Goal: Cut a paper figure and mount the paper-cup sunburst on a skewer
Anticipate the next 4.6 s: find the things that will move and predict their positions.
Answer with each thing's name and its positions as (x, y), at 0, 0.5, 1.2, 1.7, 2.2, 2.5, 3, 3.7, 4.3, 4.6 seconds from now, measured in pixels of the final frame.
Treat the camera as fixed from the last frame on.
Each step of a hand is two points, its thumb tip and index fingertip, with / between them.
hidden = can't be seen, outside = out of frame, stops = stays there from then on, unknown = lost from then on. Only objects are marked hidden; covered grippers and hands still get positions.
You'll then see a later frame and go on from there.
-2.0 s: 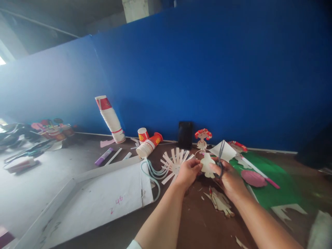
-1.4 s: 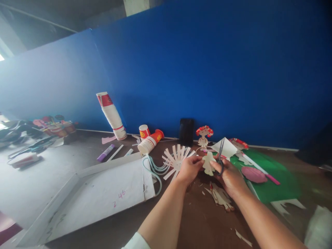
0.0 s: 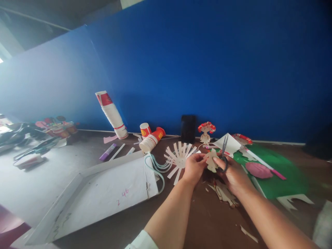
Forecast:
cream paper figure cutout: (212, 160) (213, 160) (211, 159) (212, 159) (219, 164) (224, 161) (214, 155) stops
dark metal scissors: (224, 154) (224, 153) (224, 154) (227, 153) (230, 153) (236, 151) (231, 153) stops
left hand: (213, 157)/(209, 158) (214, 157)/(211, 156) (208, 158)/(207, 158) (210, 157)/(208, 157) (220, 166)/(215, 166) (215, 159)/(215, 165) (213, 157)/(209, 159) (215, 158)/(207, 158) stops
right hand: (212, 158)/(216, 154) (212, 156)/(216, 153) (213, 158)/(215, 152) (213, 157)/(216, 149) (217, 152)/(220, 146) (222, 150)/(226, 147) (218, 153)/(220, 148) (215, 157)/(217, 150) (215, 157)/(219, 151) (217, 155)/(220, 150)

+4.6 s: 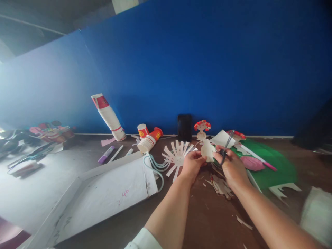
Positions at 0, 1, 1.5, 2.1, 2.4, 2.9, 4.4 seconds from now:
cream paper figure cutout: (208, 151) (197, 148) (196, 148) (196, 148) (196, 148) (196, 145) (202, 145)
dark metal scissors: (225, 150) (216, 152) (215, 154) (214, 155) (213, 155) (212, 156) (224, 148)
left hand: (211, 155)/(204, 155) (202, 149)/(201, 150) (201, 150)/(200, 150) (203, 151)/(201, 151) (202, 151)/(201, 151) (200, 151)/(197, 148) (207, 155)/(207, 156)
right hand: (212, 151)/(216, 147) (205, 155)/(205, 151) (204, 156)/(204, 154) (204, 158)/(204, 157) (204, 159)/(204, 156) (202, 159)/(204, 154) (212, 149)/(214, 142)

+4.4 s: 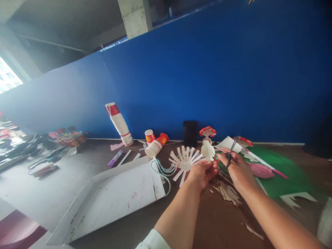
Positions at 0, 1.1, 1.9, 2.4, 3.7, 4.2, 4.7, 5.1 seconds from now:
cream paper figure cutout: (208, 151) (213, 156) (203, 155) (217, 160) (187, 158) (186, 167) (201, 175) (209, 172)
dark metal scissors: (230, 154) (225, 156) (242, 153) (239, 182) hidden (228, 193) stops
paper-cup sunburst: (185, 163) (185, 163) (185, 163) (185, 163) (185, 163) (186, 159) (193, 154) (203, 146)
left hand: (213, 161)/(213, 162) (215, 157)/(210, 157) (202, 153)/(202, 154) (213, 159)/(213, 159) (186, 156)/(186, 157) (183, 165)/(183, 166) (195, 173)/(196, 173) (204, 170)/(206, 172)
right hand: (218, 155)/(220, 148) (215, 160)/(216, 152) (234, 159)/(242, 152) (255, 191)/(256, 194) unknown

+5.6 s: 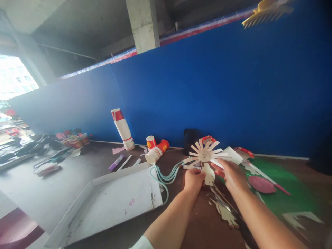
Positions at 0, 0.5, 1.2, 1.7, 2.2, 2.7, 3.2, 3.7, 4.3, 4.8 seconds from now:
paper-cup sunburst: (204, 155) (205, 155) (206, 154) (205, 154) (206, 155) (206, 155) (206, 155) (200, 155) (199, 159) (209, 158)
left hand: (207, 173)/(206, 174) (206, 170)/(206, 169) (207, 171)/(205, 165) (207, 171)/(205, 165) (208, 172)/(205, 165) (207, 173)/(205, 166) (208, 173)/(205, 166) (199, 160)/(198, 161) (199, 162)/(197, 165) (197, 163)/(197, 160)
right hand: (215, 157)/(216, 158) (215, 159)/(218, 160) (215, 159)/(218, 160) (215, 158)/(219, 161) (216, 159)/(218, 161) (216, 159)/(219, 161) (216, 159)/(218, 160) (210, 158)/(212, 159) (199, 166)/(200, 165) (212, 161)/(215, 163)

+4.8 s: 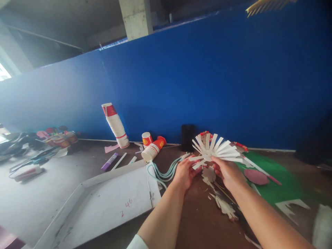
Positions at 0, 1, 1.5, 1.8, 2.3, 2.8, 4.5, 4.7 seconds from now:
paper-cup sunburst: (209, 154) (198, 155) (198, 154) (197, 154) (201, 157) (203, 158) (215, 163) (214, 164)
wooden skewer: (242, 210) (242, 210) (246, 219) (242, 210) (231, 185) (225, 195) (215, 169) (214, 169)
left hand: (195, 159)/(195, 156) (196, 160)/(194, 158) (195, 159)/(193, 158) (195, 159)/(193, 158) (198, 164)/(198, 163) (200, 167)/(200, 164) (194, 139)/(178, 132) (194, 139)/(178, 132)
right hand: (211, 156)/(213, 158) (213, 175)/(219, 177) (233, 194)/(232, 197) unknown

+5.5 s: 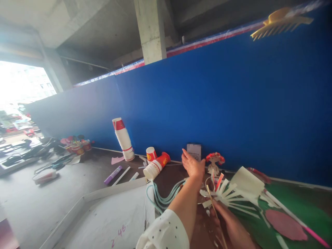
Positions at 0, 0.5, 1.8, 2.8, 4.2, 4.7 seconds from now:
paper-cup sunburst: (223, 196) (219, 198) (217, 197) (214, 197) stops
wooden skewer: (217, 216) (218, 222) (216, 222) (212, 217) (215, 224) (215, 225)
left hand: (203, 160)/(182, 149) (195, 173)/(185, 160) (190, 170)/(195, 157) (183, 163)/(195, 157) (191, 175)/(189, 160) (192, 176)/(190, 161)
right hand: (210, 197)/(211, 212) (210, 198)/(208, 201) (207, 201)/(208, 207) (204, 211)/(210, 208) (206, 200)/(206, 206) (205, 200)/(207, 208)

